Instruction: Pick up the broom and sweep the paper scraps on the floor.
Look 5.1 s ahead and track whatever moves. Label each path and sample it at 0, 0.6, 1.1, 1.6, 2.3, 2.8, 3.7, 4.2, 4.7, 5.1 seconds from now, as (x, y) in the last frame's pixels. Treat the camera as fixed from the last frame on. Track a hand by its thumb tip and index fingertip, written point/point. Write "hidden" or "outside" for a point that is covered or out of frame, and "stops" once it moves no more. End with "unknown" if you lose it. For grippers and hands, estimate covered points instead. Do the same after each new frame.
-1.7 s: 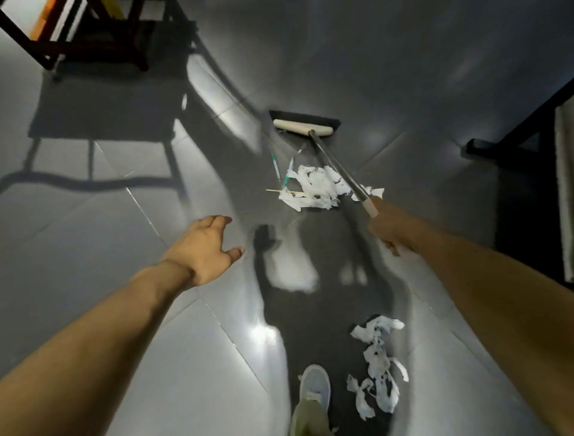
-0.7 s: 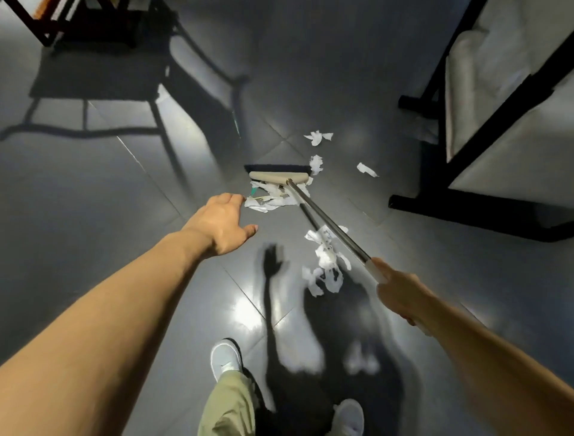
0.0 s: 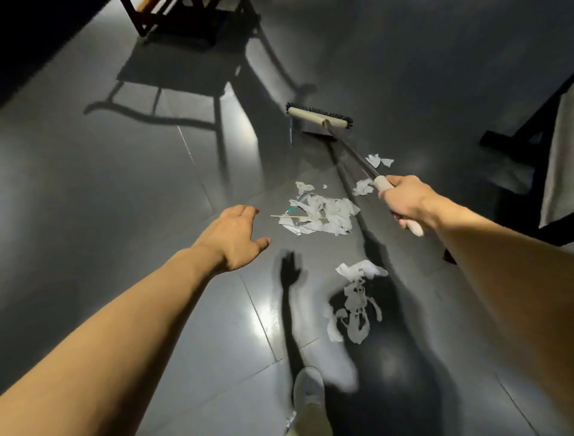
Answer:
broom with metal handle and cream head: (348, 148) (382, 215) (474, 344) (527, 251) (421, 279) outside (403, 348) outside outside hidden
pile of white paper scraps with green bits: (318, 215) (318, 215) (333, 251) (330, 236) (330, 236) (323, 298) (302, 324) outside (321, 261) (321, 261)
cluster of torn white paper strips: (356, 301) (356, 301) (356, 301) (356, 301) (356, 301) (356, 301) (356, 301) (342, 327) (351, 310) (351, 310)
left hand: (271, 235)/(256, 205) (311, 267)/(288, 232) (425, 420)/(380, 358) (418, 390)/(380, 331) (300, 335)/(294, 286) outside (257, 366)/(272, 316) outside outside unknown
right hand: (389, 192)/(376, 192) (461, 275)/(434, 251) outside/(569, 409) (565, 331)/(549, 304) (459, 365)/(443, 351) outside (421, 431)/(401, 425) outside unknown

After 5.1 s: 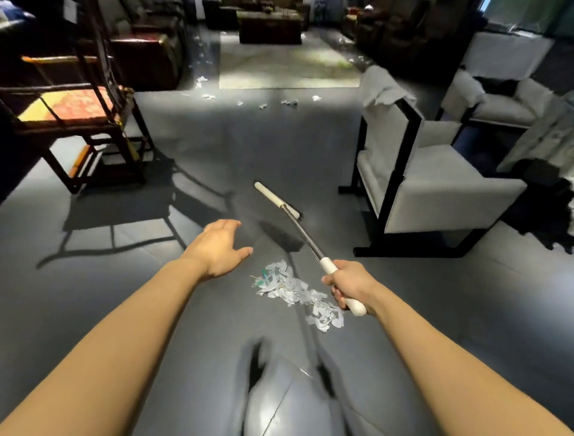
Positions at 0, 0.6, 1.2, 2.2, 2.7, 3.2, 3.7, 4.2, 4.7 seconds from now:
broom with metal handle and cream head: (303, 233) (277, 123) (278, 75) (336, 42) (361, 32) (388, 23) (392, 18) (395, 14) (386, 13)
left hand: (250, 246)/(236, 219) (239, 140)/(229, 128) (255, 81)/(248, 75) (316, 50)/(313, 49) (344, 39)/(342, 38) (375, 31)/(373, 31) (378, 23)/(376, 24) (386, 20)/(383, 20) (378, 17)/(373, 20)
right hand: (328, 283)/(321, 275) (291, 158)/(291, 153) (285, 93)/(286, 92) (336, 53)/(337, 53) (363, 39)/(363, 41) (389, 30)/(389, 31) (394, 23)/(395, 24) (398, 19)/(398, 20) (389, 17)/(389, 18)

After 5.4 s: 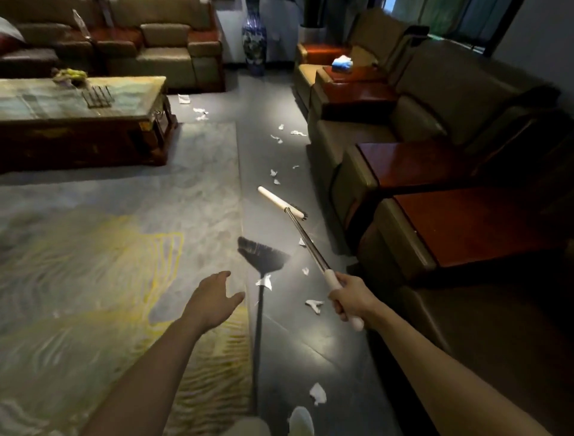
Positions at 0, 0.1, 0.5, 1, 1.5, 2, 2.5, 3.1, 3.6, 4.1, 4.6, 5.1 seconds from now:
broom with metal handle and cream head: (306, 238) (302, 205) (278, 129) (275, 89) (275, 72) (284, 82) (287, 96) (286, 109) (295, 99) (293, 113) (287, 133) (288, 134)
bunch of crumpled white tissue scraps: (285, 135) (285, 135) (285, 135) (285, 135) (285, 135) (285, 135) (285, 135) (283, 124) (284, 116) (284, 116) (280, 130) (279, 148)
left hand: (243, 291)/(228, 269) (245, 254)/(230, 239) (241, 158)/(231, 153) (251, 103)/(242, 101) (257, 77)/(250, 76) (263, 88)/(258, 89) (270, 97)/(266, 96) (273, 104)/(269, 104) (277, 108)/(273, 107) (274, 116)/(269, 115) (273, 137)/(268, 136) (275, 147)/(270, 145)
right hand: (333, 297)/(328, 278) (326, 252)/(322, 238) (295, 153)/(291, 152) (289, 103)/(288, 104) (283, 81)/(283, 83) (289, 90)/(292, 90) (292, 105)/(294, 105) (292, 119)/(294, 118) (300, 110)/(303, 109) (298, 124)/(300, 122) (294, 147)/(296, 144) (296, 151)/(298, 148)

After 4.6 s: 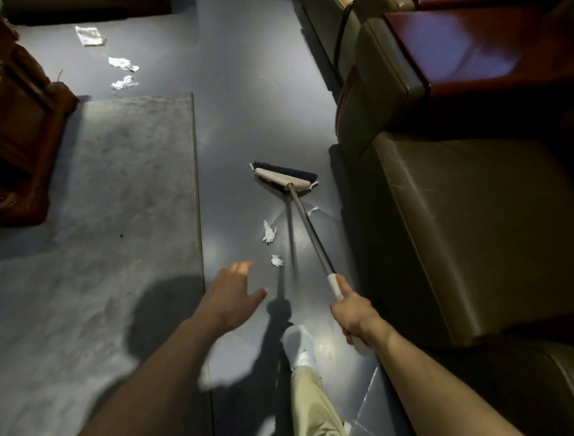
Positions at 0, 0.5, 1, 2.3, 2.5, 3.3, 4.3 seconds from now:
broom with metal handle and cream head: (309, 227) (322, 278) (361, 245) outside outside outside hidden
bunch of crumpled white tissue scraps: (285, 183) (283, 233) (283, 233) (283, 233) outside outside hidden
left hand: (266, 287)/(249, 259) (278, 383)/(259, 342) (303, 392)/(273, 354) outside outside unknown
right hand: (337, 302)/(338, 270) (360, 382)/(359, 339) (384, 291)/(387, 264) outside outside outside unknown

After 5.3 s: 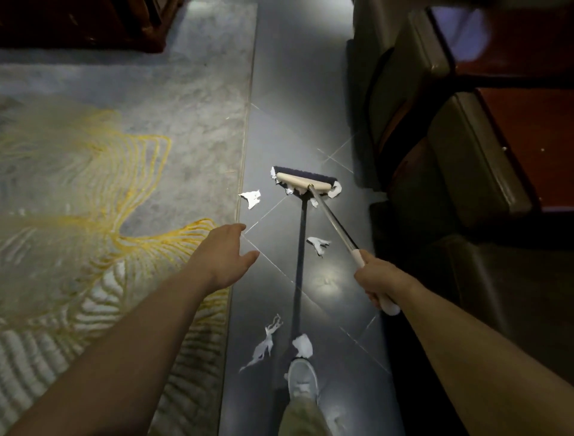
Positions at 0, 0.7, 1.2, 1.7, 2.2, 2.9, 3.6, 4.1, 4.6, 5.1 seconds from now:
broom with metal handle and cream head: (331, 217) (320, 306) (313, 282) outside outside outside outside hidden outside hidden
bunch of crumpled white tissue scraps: (303, 188) (306, 295) (306, 295) outside outside outside hidden hidden hidden hidden
left hand: (258, 249)/(244, 220) (277, 416)/(253, 359) (232, 422)/(206, 374) outside outside outside unknown
right hand: (365, 271)/(357, 249) (373, 384)/(360, 341) (358, 337)/(344, 319) outside outside outside unknown

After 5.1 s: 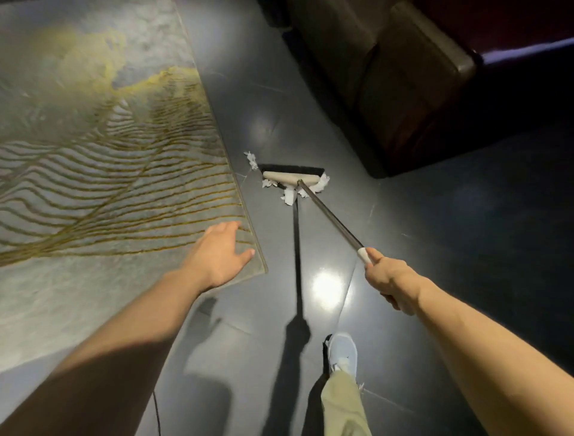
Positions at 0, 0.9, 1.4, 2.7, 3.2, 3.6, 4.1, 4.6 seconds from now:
broom with metal handle and cream head: (327, 213) (296, 196) (342, 258) (292, 339) outside outside outside outside
bunch of crumpled white tissue scraps: (292, 189) (296, 218) (308, 238) (294, 361) (302, 422) outside outside outside
left hand: (255, 247)/(239, 218) (219, 286)/(202, 257) (274, 304)/(258, 270) outside outside outside outside outside
right hand: (373, 261)/(363, 245) (335, 225)/(328, 223) (396, 320)/(386, 294) (327, 394)/(320, 377) outside outside outside outside

